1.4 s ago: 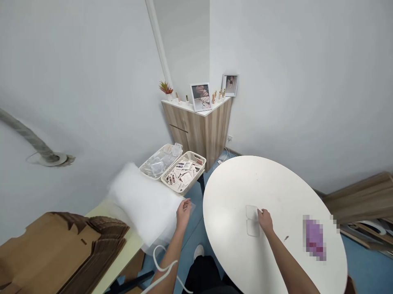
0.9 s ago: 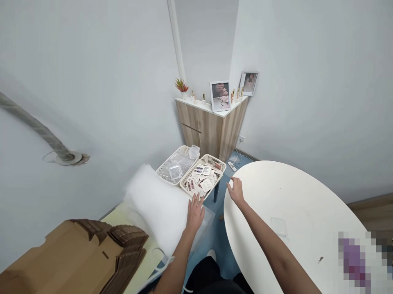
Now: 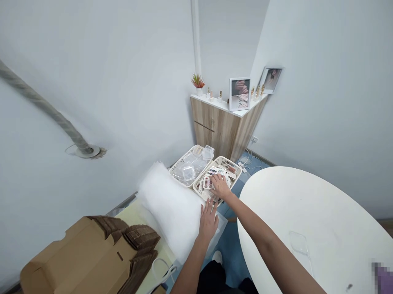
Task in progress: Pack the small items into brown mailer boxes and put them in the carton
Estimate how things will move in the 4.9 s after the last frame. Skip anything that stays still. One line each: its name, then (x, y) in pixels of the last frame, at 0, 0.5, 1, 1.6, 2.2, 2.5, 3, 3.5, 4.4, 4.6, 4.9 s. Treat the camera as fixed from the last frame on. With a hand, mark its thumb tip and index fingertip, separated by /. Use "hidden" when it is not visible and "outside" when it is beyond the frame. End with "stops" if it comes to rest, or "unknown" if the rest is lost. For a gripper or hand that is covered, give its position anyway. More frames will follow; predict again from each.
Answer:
small clear hinged plastic case: (301, 249) (301, 249) (301, 249) (299, 246) (308, 260) (304, 258) (302, 258) (302, 236) (306, 232) stops
white card of press-on nails: (208, 183) (298, 236) (301, 256) (301, 258) (301, 257) (300, 255) hidden hidden (309, 236) stops
left hand: (214, 215)/(218, 201) (257, 234)/(261, 221) (280, 262)/(285, 247) (292, 279)/(301, 261) (298, 269)/(306, 254) (296, 278)/(306, 265) (296, 277)/(294, 250) (295, 284)/(282, 241) (235, 261)/(234, 247) (201, 263)/(200, 243) (188, 256)/(191, 237)
right hand: (211, 188)/(209, 177) (293, 238)/(301, 234) (301, 258)/(312, 260) (306, 240)/(301, 225) (317, 271)/(310, 258) (309, 286)/(302, 262) (308, 278)/(305, 256) (308, 246)/(307, 231) (255, 237)/(250, 226) (230, 240)/(225, 229) (210, 241)/(205, 231)

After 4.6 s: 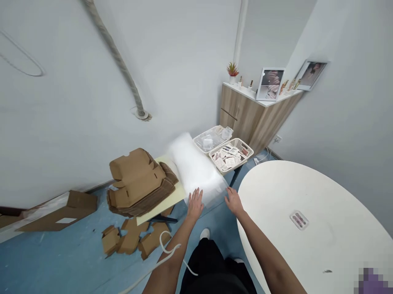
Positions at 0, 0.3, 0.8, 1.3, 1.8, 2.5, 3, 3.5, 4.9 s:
small clear hinged plastic case: (299, 220) (299, 220) (299, 220) (299, 220) (299, 220) (299, 220) (294, 214) (303, 223) (278, 227)
white card of press-on nails: (299, 220) (299, 220) (299, 220) (299, 220) (299, 220) (298, 216) (297, 213) (306, 223) (279, 226)
white foam wrapping sheet: (196, 169) (196, 169) (195, 168) (195, 172) (244, 208) (268, 203) (270, 201) (279, 218) (281, 229)
left hand: (201, 202)/(204, 190) (193, 197)/(198, 186) (192, 192)/(196, 189) (211, 183)/(215, 183) (281, 228)/(285, 224) (257, 229)/(269, 218) (260, 228)/(273, 214) (278, 250)/(287, 234) (263, 222)/(266, 226)
right hand: (226, 196)/(224, 188) (211, 191)/(209, 184) (208, 192)/(207, 185) (222, 183)/(218, 187) (282, 206)/(279, 209) (296, 188)/(295, 185) (294, 221)/(301, 213) (301, 229)/(311, 221) (289, 247)/(285, 247)

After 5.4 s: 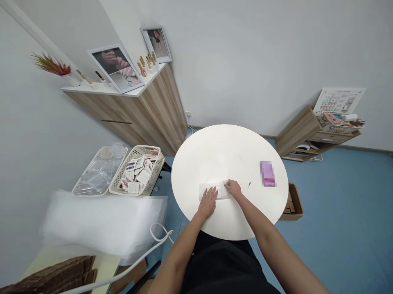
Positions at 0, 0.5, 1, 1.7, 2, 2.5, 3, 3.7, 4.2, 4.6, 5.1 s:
left hand: (212, 203)/(219, 192) (211, 199)/(215, 187) (210, 191)/(213, 186) (211, 184)/(212, 176) (213, 193)/(217, 182) (213, 202)/(217, 192) (213, 185)/(214, 185) (217, 197)/(220, 185) (220, 204)/(221, 191) (218, 205)/(220, 192) (210, 202)/(217, 195)
right hand: (225, 185)/(227, 187) (216, 199)/(214, 188) (221, 191)/(217, 186) (221, 185)/(219, 178) (219, 192)/(216, 181) (221, 203)/(218, 193) (221, 187)/(219, 185) (229, 186)/(235, 184) unknown

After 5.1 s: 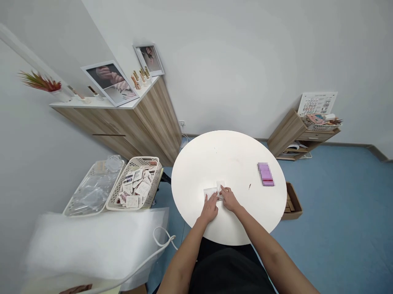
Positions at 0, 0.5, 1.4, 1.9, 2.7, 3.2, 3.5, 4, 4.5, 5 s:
white foam wrapping sheet: (214, 193) (214, 194) (218, 188) (218, 188) (218, 181) stops
left hand: (214, 208)/(220, 200) (209, 195)/(206, 197) (221, 197)/(224, 197) (220, 203)/(225, 197) (216, 183)/(219, 176) (211, 191)/(215, 181) (190, 209)/(193, 201) outside outside outside
right hand: (226, 199)/(219, 195) (225, 204)/(219, 197) (228, 203)/(220, 199) (229, 192)/(219, 187) (226, 194)/(219, 185) (223, 196)/(216, 183) (226, 192)/(218, 184) (171, 222)/(167, 219) outside outside

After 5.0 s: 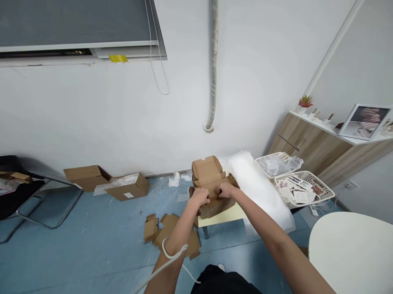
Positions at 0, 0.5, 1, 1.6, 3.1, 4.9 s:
brown cardboard mailer box: (209, 179) (211, 172) (284, 181) outside outside outside
left hand: (208, 200)/(208, 202) (207, 188)/(209, 190) (290, 216)/(304, 212) outside outside outside
right hand: (220, 198)/(218, 196) (222, 186)/(216, 184) (312, 213)/(300, 196) outside outside outside

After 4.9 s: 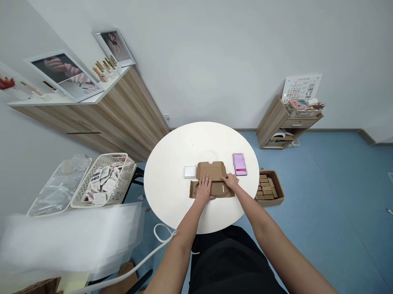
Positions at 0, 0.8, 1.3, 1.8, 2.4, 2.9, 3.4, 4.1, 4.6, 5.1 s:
right hand: (222, 177)/(224, 179) (228, 187)/(228, 189) (225, 190)/(225, 191) (230, 184)/(226, 190) (219, 190)/(223, 190) (220, 191)/(224, 188) (223, 192)/(223, 191) (217, 202)/(213, 181) stops

